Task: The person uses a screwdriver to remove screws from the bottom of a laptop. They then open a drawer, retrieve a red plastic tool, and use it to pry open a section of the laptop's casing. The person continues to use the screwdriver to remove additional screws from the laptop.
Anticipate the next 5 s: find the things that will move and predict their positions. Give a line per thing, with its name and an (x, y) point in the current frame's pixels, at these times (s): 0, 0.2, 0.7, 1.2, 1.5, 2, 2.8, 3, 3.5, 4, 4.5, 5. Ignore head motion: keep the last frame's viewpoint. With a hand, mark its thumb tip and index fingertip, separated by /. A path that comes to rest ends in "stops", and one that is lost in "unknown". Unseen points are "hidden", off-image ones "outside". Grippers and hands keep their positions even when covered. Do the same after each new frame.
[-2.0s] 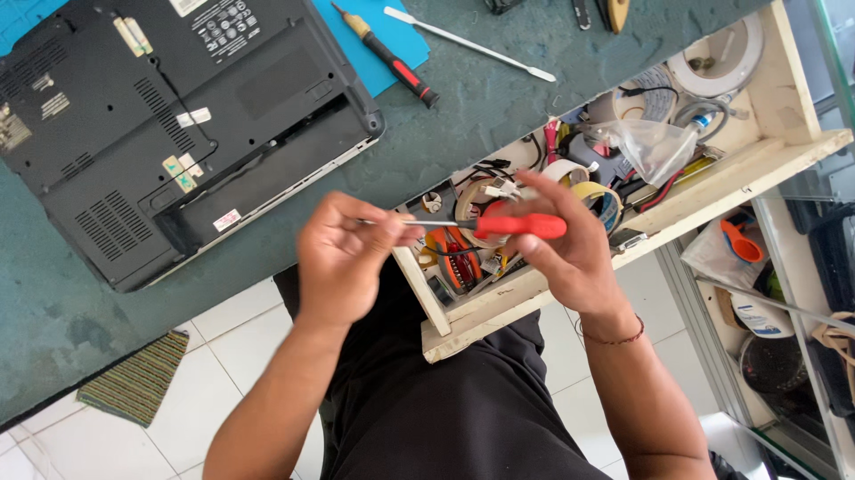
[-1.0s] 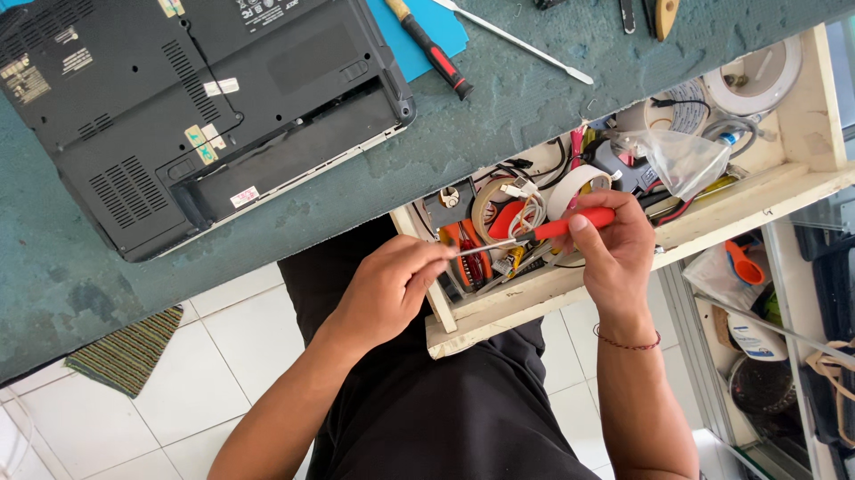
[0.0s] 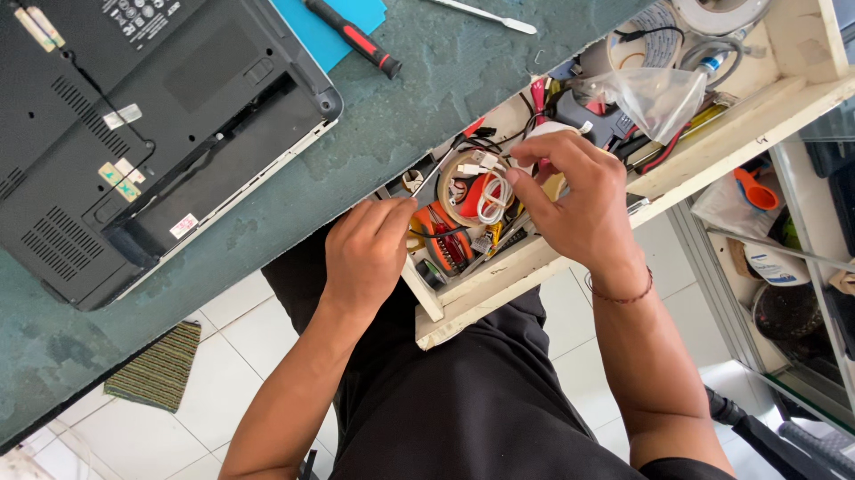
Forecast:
small translucent red screwdriver: hidden hidden hidden hidden (455, 253) (471, 265) (496, 246) (488, 229) (442, 193) (534, 112) (477, 158) (516, 147)
cream wooden drawer: (615, 167) (615, 167) (615, 167) (615, 167) (615, 167) (615, 167) (615, 167) (591, 152) (570, 121) (584, 122) (600, 123) (608, 115)
yellow tape roll with blue core: (583, 181) (583, 181) (583, 181) (583, 181) (583, 181) (583, 181) (583, 181) (583, 181) (583, 181) (583, 181) (517, 122) (505, 127)
left hand: (407, 205)/(415, 205) (407, 204)/(414, 207) (405, 203)/(416, 203) (433, 243)/(421, 239) (424, 245)/(408, 216) (436, 252)/(432, 235) (490, 319)/(457, 272) (476, 309)/(468, 287) (432, 246)/(365, 196) (435, 268)/(385, 185) (437, 259)/(389, 185) (439, 253)/(386, 184)
right hand: (509, 167)/(514, 155) (542, 169)/(545, 157) (539, 191)/(543, 181) (439, 253)/(460, 257) (456, 265)/(470, 267) (481, 273)/(465, 268) (486, 261)/(491, 237) (481, 245)/(489, 216) (442, 210)/(443, 175) (537, 136)/(540, 124) (481, 167)/(486, 164) (485, 142)/(524, 161)

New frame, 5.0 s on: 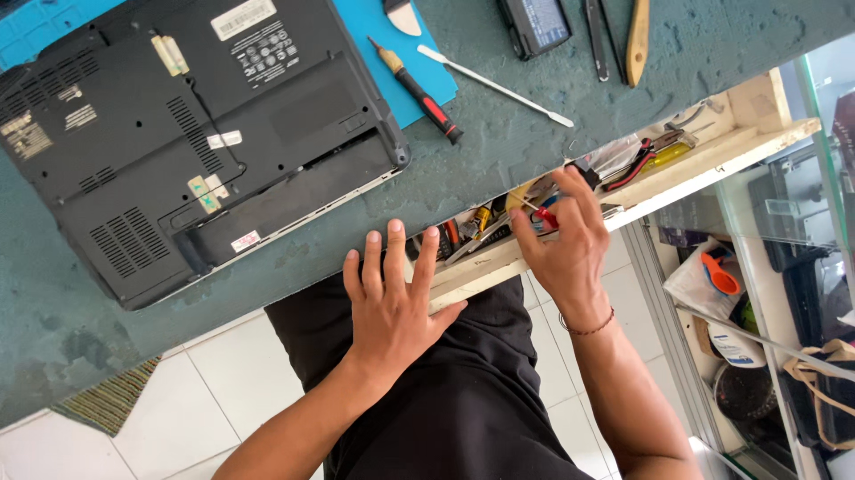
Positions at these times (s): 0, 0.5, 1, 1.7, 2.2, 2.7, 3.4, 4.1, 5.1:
small translucent red screwdriver: (545, 215) (528, 230) (520, 236) (546, 205) (484, 224) (272, 216) (69, 189) outside hidden
cream wooden drawer: (617, 200) (617, 200) (617, 200) (613, 189) (584, 159) hidden hidden hidden hidden
yellow tape roll with blue core: (534, 196) (522, 207) (499, 222) (518, 205) hidden hidden hidden hidden hidden
left hand: (462, 297)/(434, 231) (476, 307)/(433, 230) (469, 301)/(433, 229) (462, 278)/(432, 225) (424, 237)/(428, 226) (119, 302)/(123, 294) (13, 326)/outside (61, 290)/outside (97, 275)/(20, 223)
right hand: (518, 206)/(551, 227) (518, 224)/(542, 239) (495, 244)/(530, 246) (506, 214)/(552, 227) (495, 221)/(496, 243) (282, 218)/(281, 176) (90, 194)/(14, 108) outside outside

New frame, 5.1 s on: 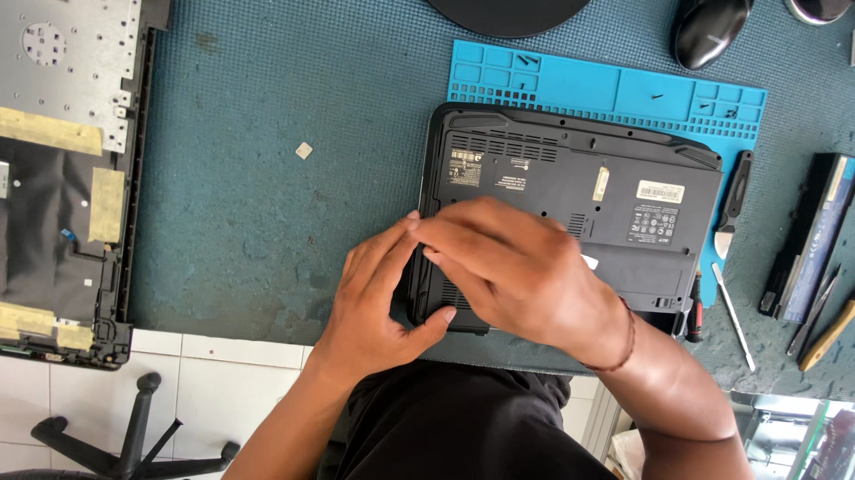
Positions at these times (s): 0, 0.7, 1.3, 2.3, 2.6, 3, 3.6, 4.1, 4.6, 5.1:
small translucent red screwdriver: hidden hidden hidden (721, 240) (732, 239) (800, 265) (789, 256) (753, 235) (710, 228) (492, 268)
black Acer laptop: (568, 213) (568, 213) (568, 213) (572, 235) (581, 241) (638, 239) (635, 246) (596, 241) (579, 239) (587, 248)
left hand: (450, 307)/(421, 230) (450, 309)/(426, 240) (451, 310)/(424, 237) (451, 254)/(417, 177) (448, 298)/(431, 194) (484, 381)/(467, 227) (500, 414)/(472, 235) (464, 333)/(434, 212) (469, 296)/(428, 190) (439, 289)/(419, 238)
right hand: (439, 247)/(422, 230) (481, 252)/(447, 255) (466, 234)/(465, 239) (739, 251)/(717, 240) (738, 248)/(713, 237) (820, 276)/(793, 258) (804, 268)/(784, 249) (763, 244)/(737, 232) (722, 243)/(699, 231) (474, 266)/(480, 233)

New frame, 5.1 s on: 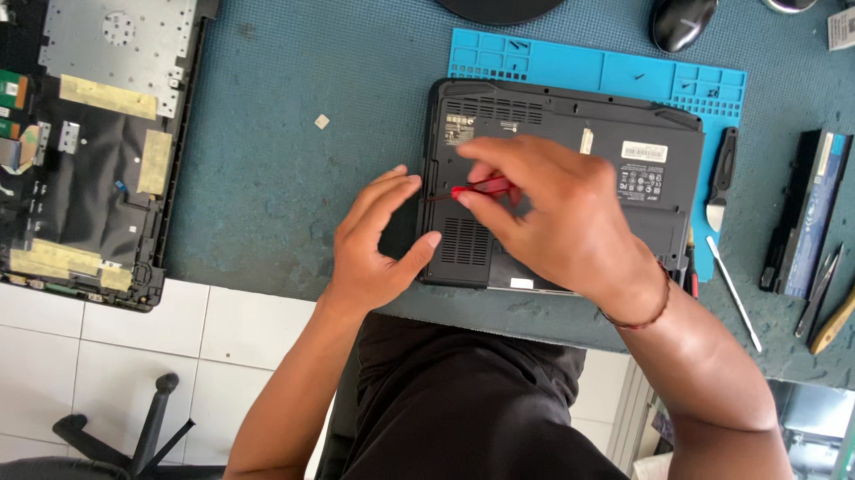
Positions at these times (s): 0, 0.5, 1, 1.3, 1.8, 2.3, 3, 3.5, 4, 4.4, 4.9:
small translucent red screwdriver: (474, 189) (432, 185) (423, 192) hidden hidden hidden hidden hidden hidden hidden hidden
left hand: (433, 231)/(415, 182) (438, 232)/(430, 194) (438, 231)/(429, 194) (439, 230)/(430, 193) (439, 229)/(430, 200) (440, 230)/(428, 196) (428, 201)/(426, 198) (423, 182)/(408, 212) (432, 181)/(432, 201) (427, 209)/(427, 187) (419, 191)/(427, 199)
right hand: (459, 192)/(462, 152) (416, 188)/(421, 179) (421, 190)/(446, 193) (434, 185)/(453, 198) (466, 196)/(442, 197) (458, 180)/(456, 196) (450, 185)/(444, 176) (452, 189)/(434, 194) (418, 190)/(472, 186) (452, 186)/(419, 188) (465, 169)/(464, 186)

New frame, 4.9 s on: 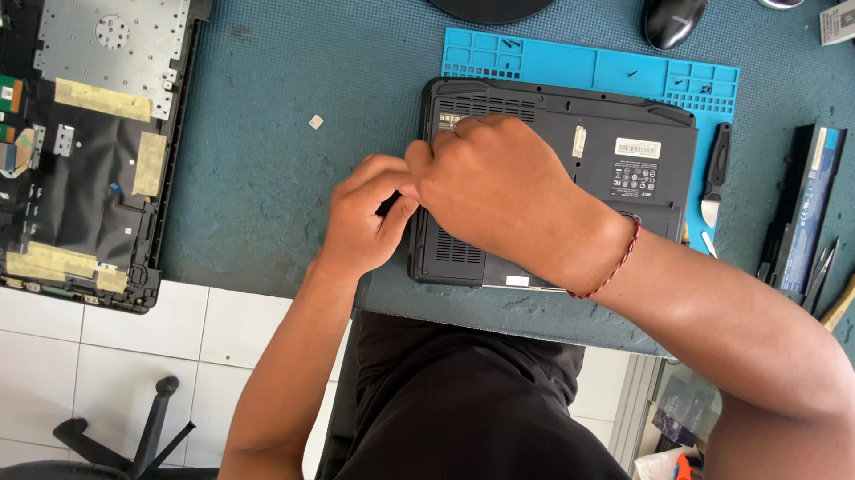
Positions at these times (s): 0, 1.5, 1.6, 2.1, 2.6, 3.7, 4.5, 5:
small translucent red screwdriver: hidden (437, 184) (438, 181) (448, 164) (441, 164) (500, 204) (425, 162) (383, 169)
black and red precision screwdriver: (687, 254) (687, 254) (687, 254) (687, 254) (687, 254) (687, 254) (576, 205) (444, 160)
left hand: (412, 189)/(421, 196) (420, 180)/(420, 189) (434, 190)/(422, 177) (391, 181)/(417, 168) (403, 184)/(426, 177) (460, 206)/(461, 205) (406, 185)/(411, 177) (389, 190)/(400, 186)
right hand: (458, 165)/(457, 183) (400, 198)/(441, 170) (416, 181)/(447, 180) (449, 157)/(422, 143) (439, 167)/(412, 144) (709, 273)/(717, 259) (592, 214)/(596, 199) (450, 160)/(430, 122)

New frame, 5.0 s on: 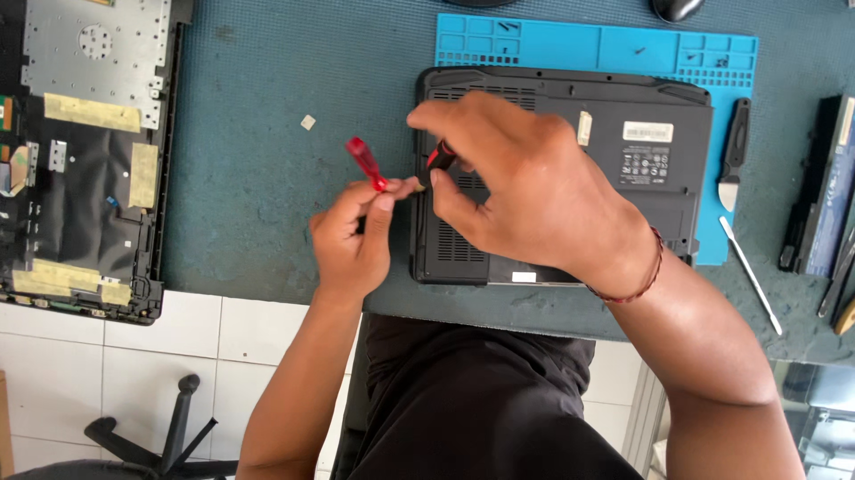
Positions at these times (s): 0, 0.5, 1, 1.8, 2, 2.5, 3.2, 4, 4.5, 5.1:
small translucent red screwdriver: (373, 173) (376, 176) (370, 170) (381, 151) (391, 155) (400, 150) stops
black and red precision screwdriver: (436, 161) (450, 152) (466, 142) (635, 181) (657, 194) (669, 224) (742, 218) (738, 232) (707, 229) (717, 235)
tiny black screw: hidden hidden hidden (559, 196) (579, 206) (633, 233) hidden hidden hidden hidden
left hand: (383, 193)/(395, 188) (385, 196)/(393, 187) (382, 193)/(388, 183) (375, 177)/(376, 182) (383, 180)/(382, 180) (624, 241)/(633, 227) (747, 83)/(741, 87) (705, 113)/(715, 103) (450, 248)/(430, 202) (467, 211)/(441, 151)
right hand: (441, 162)/(416, 123) (393, 185)/(427, 175) (445, 142)/(458, 124) (665, 166)/(671, 168) (693, 181)/(696, 181) (711, 219)/(719, 212) (771, 223)/(782, 226) (741, 243)/(754, 266) (708, 241)/(717, 268) (714, 223)/(731, 242)

